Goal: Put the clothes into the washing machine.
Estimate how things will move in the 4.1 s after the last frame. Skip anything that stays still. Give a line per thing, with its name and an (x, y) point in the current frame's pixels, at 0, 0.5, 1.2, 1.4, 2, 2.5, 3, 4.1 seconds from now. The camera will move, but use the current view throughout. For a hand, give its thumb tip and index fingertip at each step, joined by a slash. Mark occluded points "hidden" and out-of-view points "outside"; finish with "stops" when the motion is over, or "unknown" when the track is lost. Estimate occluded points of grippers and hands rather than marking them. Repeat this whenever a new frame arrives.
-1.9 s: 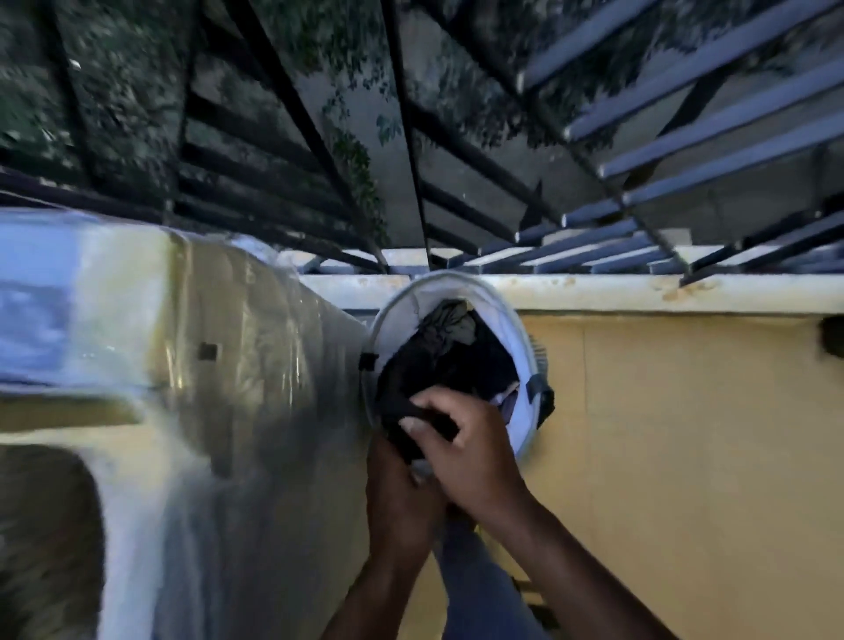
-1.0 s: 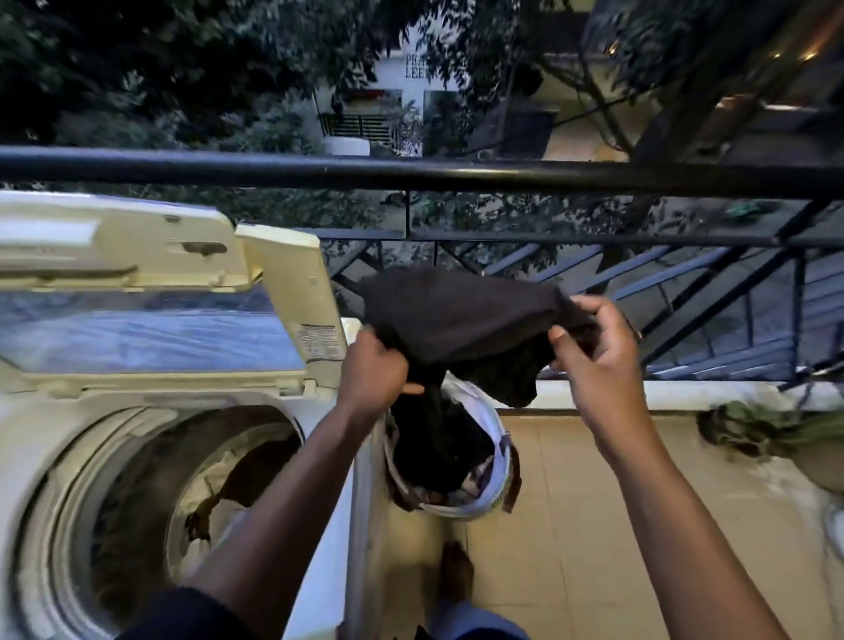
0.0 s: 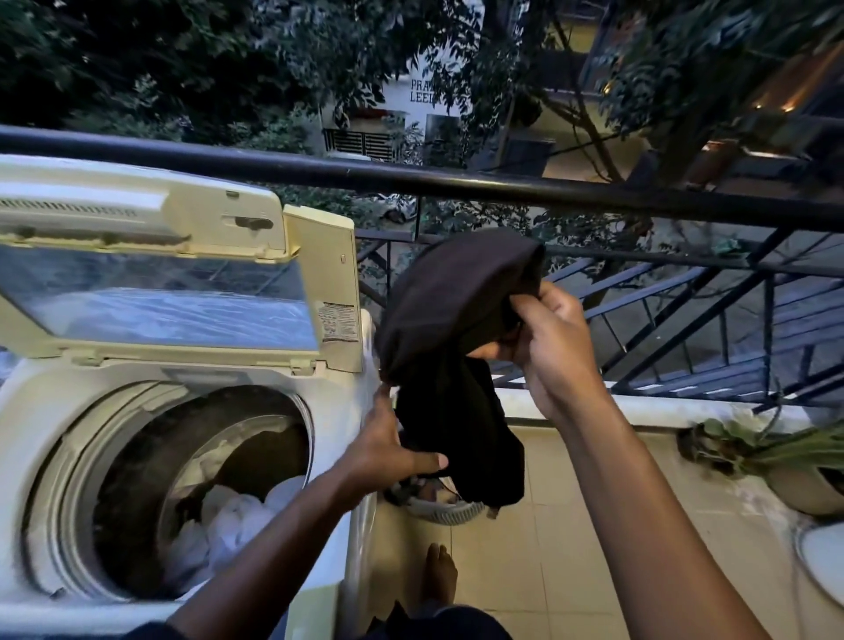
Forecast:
black garment: (455, 356) (484, 309) (455, 339) (451, 330) (423, 366) (361, 390) (156, 410) (235, 519)
left hand: (447, 464)/(404, 375) (439, 370)/(436, 354) (477, 322)/(451, 301) (442, 309)/(432, 290) (403, 336)/(396, 318) (278, 409)/(349, 387) outside (206, 490)/(224, 470)
right hand: (505, 296)/(489, 294) (579, 276)/(610, 213) (487, 349)/(489, 295) (536, 351)/(551, 324) (517, 377)/(501, 376) (371, 414)/(409, 296) (207, 391)/(174, 346) (282, 481)/(278, 475)

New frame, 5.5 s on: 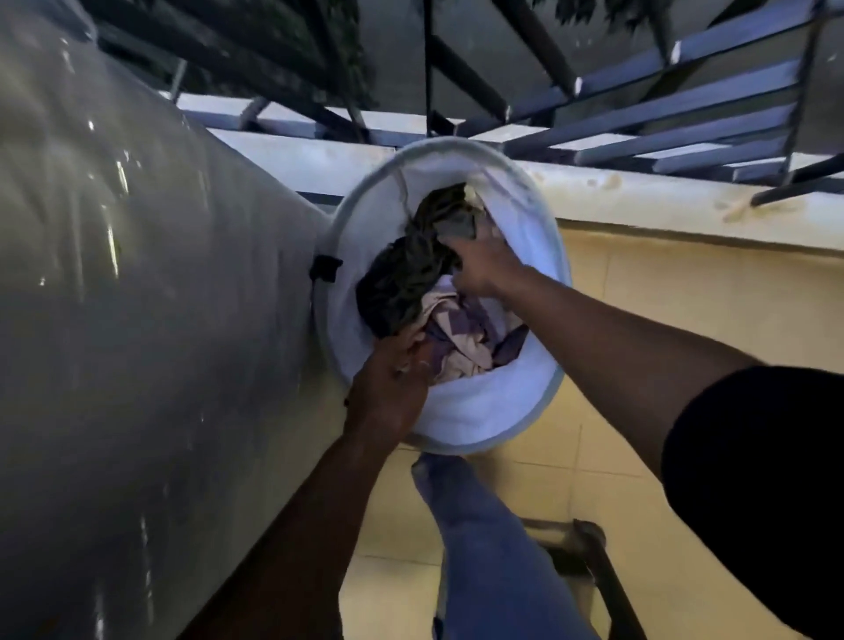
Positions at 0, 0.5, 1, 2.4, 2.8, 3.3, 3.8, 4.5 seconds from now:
olive green garment: (411, 264) (415, 290) (518, 368) hidden outside outside stops
orange, purple and beige patterned sheet: (462, 330) (462, 330) (462, 330) (462, 330) (462, 330) (462, 330) (462, 330) (452, 303)
left hand: (420, 364)/(417, 352) (418, 372)/(410, 344) (429, 386)/(444, 324) unknown
right hand: (444, 279)/(434, 235) (455, 343)/(433, 326) unknown

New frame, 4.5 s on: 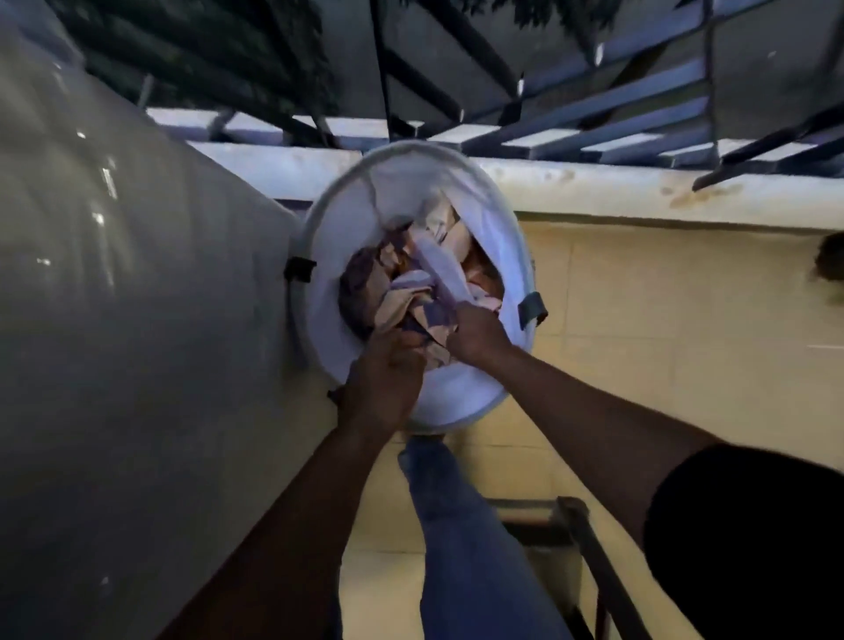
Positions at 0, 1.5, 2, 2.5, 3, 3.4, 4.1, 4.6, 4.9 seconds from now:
orange, purple and beige patterned sheet: (422, 290) (376, 451) (523, 521) hidden hidden hidden hidden (135, 128) hidden

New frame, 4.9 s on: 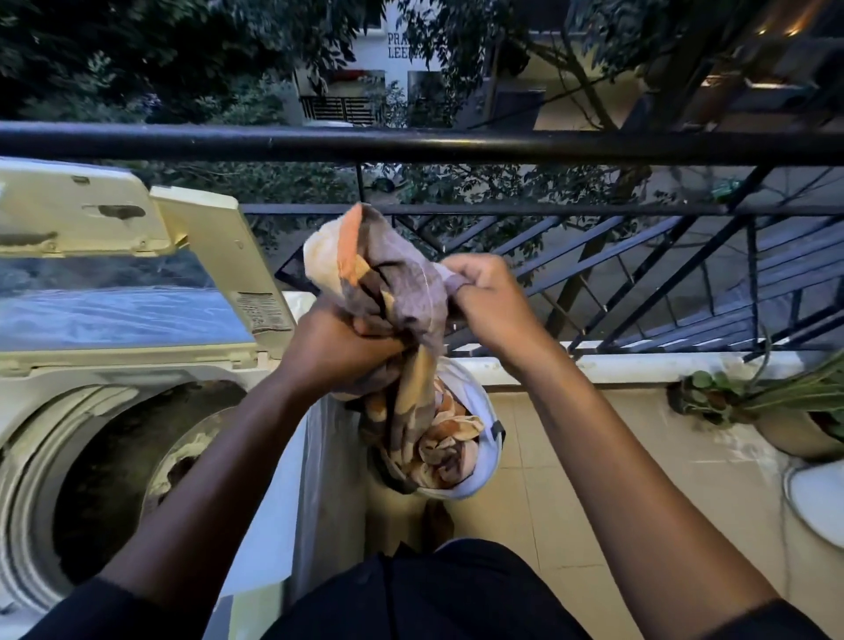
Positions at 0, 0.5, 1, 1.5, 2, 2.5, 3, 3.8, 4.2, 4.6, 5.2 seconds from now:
orange, purple and beige patterned sheet: (402, 337) (372, 309) (318, 259) (319, 274) (402, 333) (392, 336) (337, 251) (337, 282) (343, 302) (353, 331) (366, 341)
left hand: (405, 337)/(387, 324) (338, 283)/(348, 269) (315, 209)/(300, 205) (302, 231)/(284, 209) (421, 340)/(404, 328) (374, 317)/(384, 315) (332, 225)/(309, 207) (320, 241)/(310, 220) (323, 257)/(305, 234) (339, 288)/(322, 271) (347, 293)/(332, 272)
right hand: (433, 285)/(442, 306) (425, 306)/(425, 297) (400, 439)/(395, 429) (415, 408)/(418, 410) (447, 261)/(459, 294) (446, 274)/(479, 310) (406, 390)/(416, 370) (391, 398)/(413, 383) (434, 387)/(438, 389) (430, 366)/(440, 382) (434, 300)/(440, 324)

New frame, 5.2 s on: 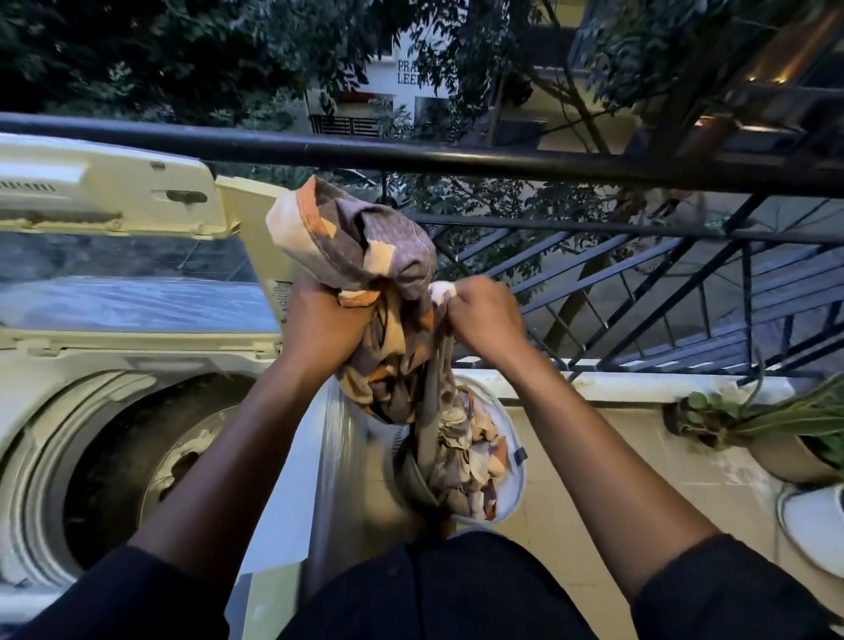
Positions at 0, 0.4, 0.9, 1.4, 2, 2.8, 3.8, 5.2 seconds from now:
orange, purple and beige patterned sheet: (396, 330) (434, 323) (439, 329) (410, 288) (412, 325) (413, 315) (433, 336) (412, 297)
left hand: (385, 282)/(370, 263) (440, 268)/(424, 254) (453, 291)/(448, 259) (407, 215)/(386, 193) (409, 272)/(396, 248) (409, 265)/(397, 241) (448, 284)/(432, 265) (425, 233)/(377, 200)
right hand: (458, 297)/(464, 319) (462, 199)/(469, 237) (463, 247)/(462, 279) (412, 367)/(435, 369) (492, 317)/(486, 332) (438, 380)/(439, 335) (473, 301)/(465, 261) (429, 409)/(434, 358)

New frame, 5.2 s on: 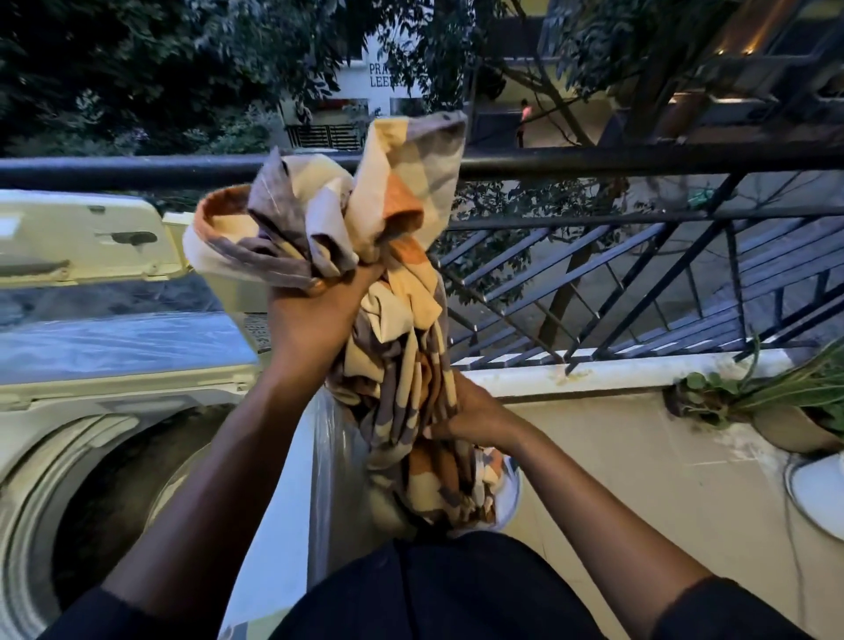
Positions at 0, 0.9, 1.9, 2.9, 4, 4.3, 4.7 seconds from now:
orange, purple and beige patterned sheet: (389, 317) (417, 349) (379, 297) (416, 361) (402, 353) (396, 348) (400, 364)
left hand: (390, 254)/(339, 221) (433, 327)/(410, 303) (340, 230)/(302, 209) (414, 317)/(387, 296) (372, 296)/(339, 267) (397, 305)/(370, 276) (390, 304)/(369, 282)
right hand: (419, 428)/(421, 373) (418, 281)/(417, 269) (433, 434)/(440, 424) (434, 292)/(406, 248) (471, 258)/(461, 270) (429, 254)/(412, 253) (442, 289)/(417, 274)

